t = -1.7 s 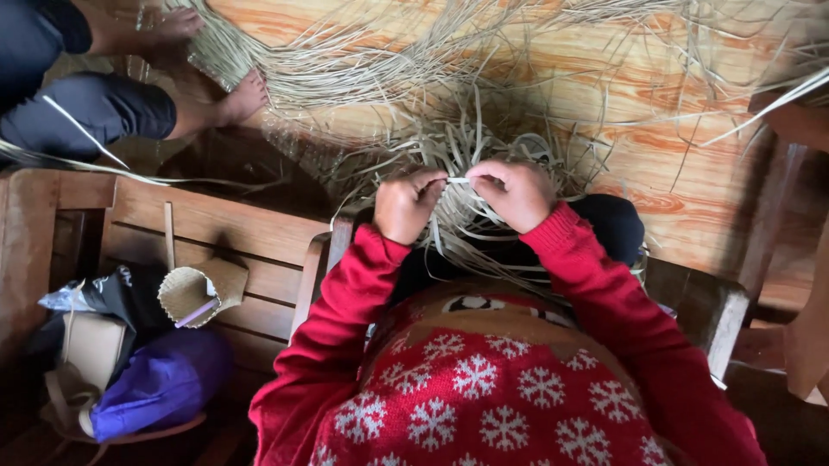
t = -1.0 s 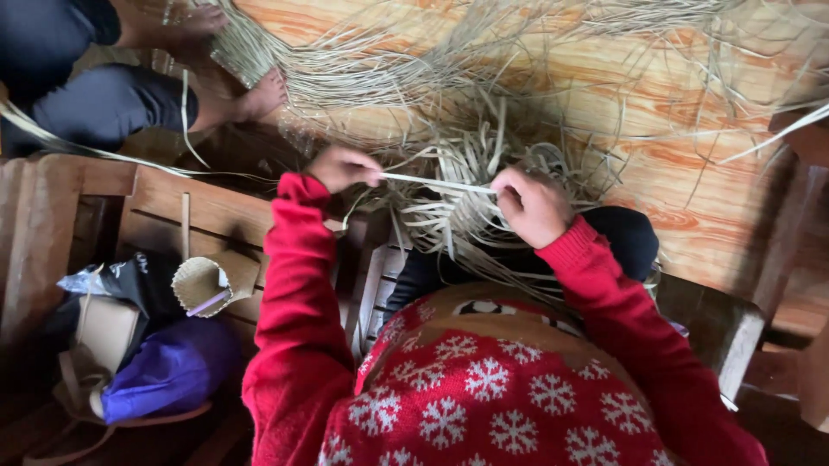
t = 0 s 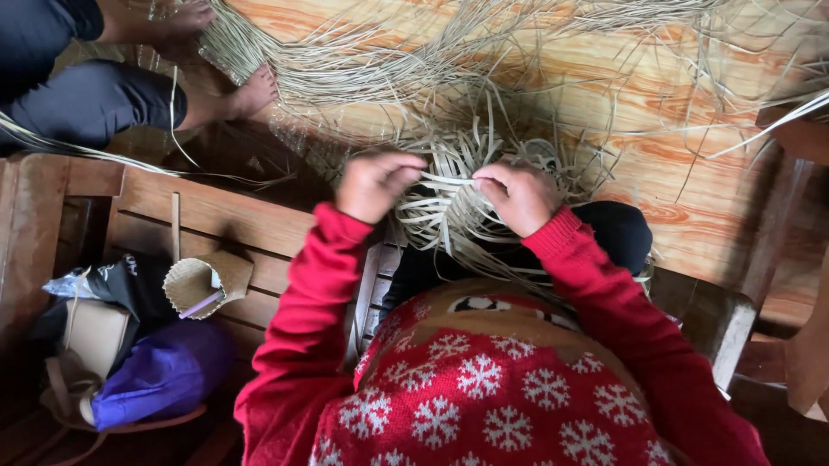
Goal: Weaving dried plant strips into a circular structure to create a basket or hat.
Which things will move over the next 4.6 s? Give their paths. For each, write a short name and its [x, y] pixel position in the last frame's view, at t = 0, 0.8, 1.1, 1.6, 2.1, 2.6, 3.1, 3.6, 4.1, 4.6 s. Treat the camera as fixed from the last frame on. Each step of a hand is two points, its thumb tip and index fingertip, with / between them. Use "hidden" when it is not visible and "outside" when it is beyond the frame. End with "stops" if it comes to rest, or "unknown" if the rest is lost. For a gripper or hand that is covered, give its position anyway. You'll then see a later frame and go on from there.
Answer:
partly woven straw piece with long loose strips: [453, 207] [475, 212] [471, 214] [475, 218] [479, 216] [463, 221] [451, 219] [456, 208] [456, 215] [450, 220]
left hand: [420, 172]/[424, 168] [472, 194]/[475, 185] [466, 198]/[468, 190] [462, 197]/[468, 187] [461, 218]/[458, 216] [455, 206]/[458, 206] [443, 192]/[437, 209] [451, 188]/[449, 188] [448, 202]/[449, 198] [437, 202]/[435, 212]
right hand: [481, 185]/[478, 179] [483, 178]/[477, 173] [478, 199]/[481, 193] [492, 206]/[507, 200] [494, 169]/[496, 161] [469, 201]/[471, 194] [460, 259]/[459, 260] [448, 252]/[442, 240] [467, 207]/[473, 209] [463, 241]/[462, 241]

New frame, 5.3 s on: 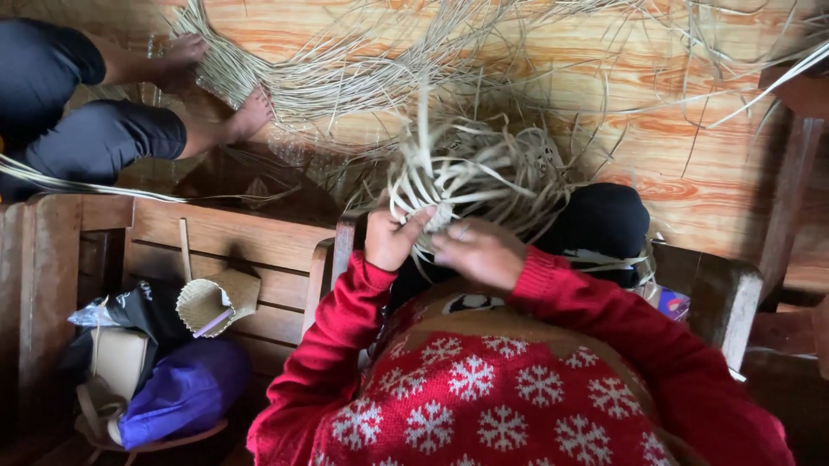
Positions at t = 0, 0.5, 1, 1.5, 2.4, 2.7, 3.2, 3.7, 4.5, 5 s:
partly woven straw piece with long loose strips: [435, 211] [439, 216] [434, 207] [414, 193] [445, 202] [457, 197] [449, 189] [452, 185] stops
left hand: [433, 206]/[428, 197] [433, 194]/[430, 204] [438, 207]/[429, 192] [403, 184]/[373, 163] [457, 204]/[446, 188] [469, 208]/[457, 190] [475, 200]/[469, 188] [485, 201]/[483, 191] [483, 190]/[450, 190] [483, 196]/[465, 179]
right hand: [442, 245]/[437, 229] [464, 224]/[459, 220] [442, 253]/[441, 237] [508, 172]/[519, 184] [491, 263]/[493, 256] [477, 190]/[495, 173] [380, 260]/[376, 256] [312, 355]/[329, 353] [377, 239]/[371, 229] [435, 217]/[433, 219]

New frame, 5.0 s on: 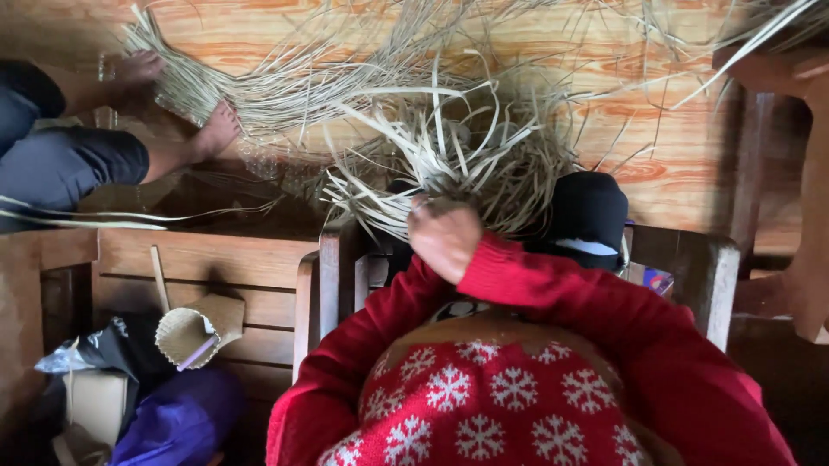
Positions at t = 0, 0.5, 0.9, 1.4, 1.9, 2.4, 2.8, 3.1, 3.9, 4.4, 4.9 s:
partly woven straw piece with long loose strips: [435, 192] [445, 194] [433, 194] [425, 203] [428, 211] [434, 213] [437, 212] [438, 213] [441, 219] [444, 221] [446, 203]
left hand: [464, 199]/[444, 184] [468, 203]/[452, 194] [456, 208]/[442, 198] [450, 214]/[442, 204] [440, 235]/[420, 228] [430, 221]/[432, 228] [444, 233]/[440, 235] [440, 232]/[429, 235] [427, 240]/[427, 241] [434, 243]/[441, 220] [448, 219]/[459, 213]
right hand: [419, 226]/[417, 227] [363, 296]/[365, 288] [399, 301]/[384, 309] [449, 211]/[435, 191] [450, 209]/[429, 187] [454, 216]/[433, 188] [454, 209]/[435, 189] [461, 207]/[427, 189] [460, 205]/[459, 195] [459, 213]/[461, 197] [467, 186]/[464, 173]

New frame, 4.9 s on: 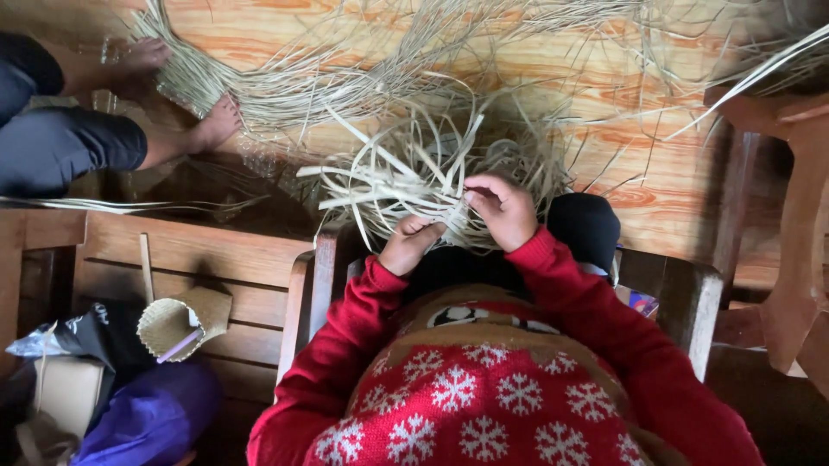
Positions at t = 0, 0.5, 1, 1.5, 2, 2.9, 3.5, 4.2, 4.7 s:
partly woven straw piece with long loose strips: [444, 207] [447, 207] [444, 205] [443, 209] [442, 206] [448, 209] [431, 211] [430, 206] [427, 205]
left hand: [446, 222]/[457, 217] [440, 217]/[446, 196] [439, 220]/[425, 194] [428, 224]/[431, 212] [437, 224]/[436, 222] [436, 227]/[435, 233] [426, 232]/[421, 240] [439, 227]/[434, 234] [426, 225]/[422, 232]
right hand: [467, 191]/[465, 179] [468, 198]/[463, 202] [459, 202]/[440, 176] [462, 205]/[449, 193] [452, 207]/[436, 173] [481, 185]/[483, 174] [443, 212]/[446, 196] [443, 232]/[452, 226] [476, 230]/[478, 213]

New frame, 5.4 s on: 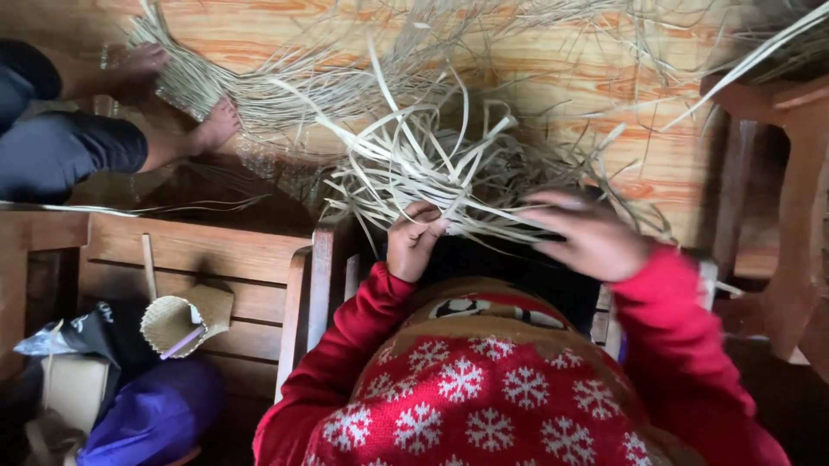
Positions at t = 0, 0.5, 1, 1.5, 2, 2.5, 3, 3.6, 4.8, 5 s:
partly woven straw piece with long loose strips: [443, 199] [427, 201] [430, 220] [429, 259] [422, 256] [420, 249] [425, 242] [427, 244] [412, 245] [412, 251]
left hand: [448, 221]/[445, 221] [429, 220]/[432, 213] [421, 242]/[427, 256] [423, 286]/[428, 277] [413, 269]/[414, 266] [413, 261]/[412, 244] [415, 256]/[411, 242] [418, 261]/[415, 254] [421, 271]/[419, 266] [420, 274]/[420, 274]
right hand: [537, 244]/[525, 216] [442, 208]/[444, 208] [450, 231]/[456, 201] [448, 259]/[462, 242] [429, 293]/[429, 287] [425, 290]/[423, 286] [430, 266]/[442, 259] [444, 258]/[440, 263] [413, 268]/[411, 267] [416, 269]/[422, 267]

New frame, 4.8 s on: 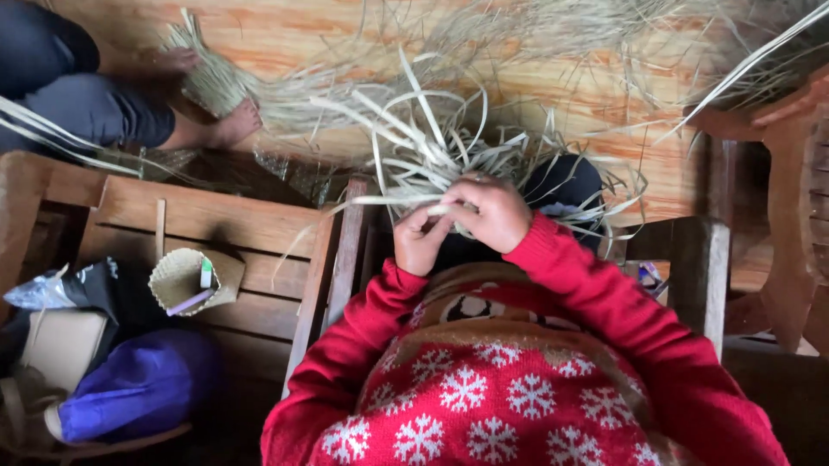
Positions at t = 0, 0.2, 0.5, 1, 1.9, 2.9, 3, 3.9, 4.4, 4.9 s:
right hand: [447, 207]/[446, 204] [450, 209]/[456, 206] [461, 233]/[464, 226] [475, 228]/[484, 225] [477, 211]/[473, 201] [443, 214]/[454, 201] [455, 217]/[463, 209] [469, 232]/[482, 226] [462, 216]/[461, 197] [460, 258]/[479, 243]

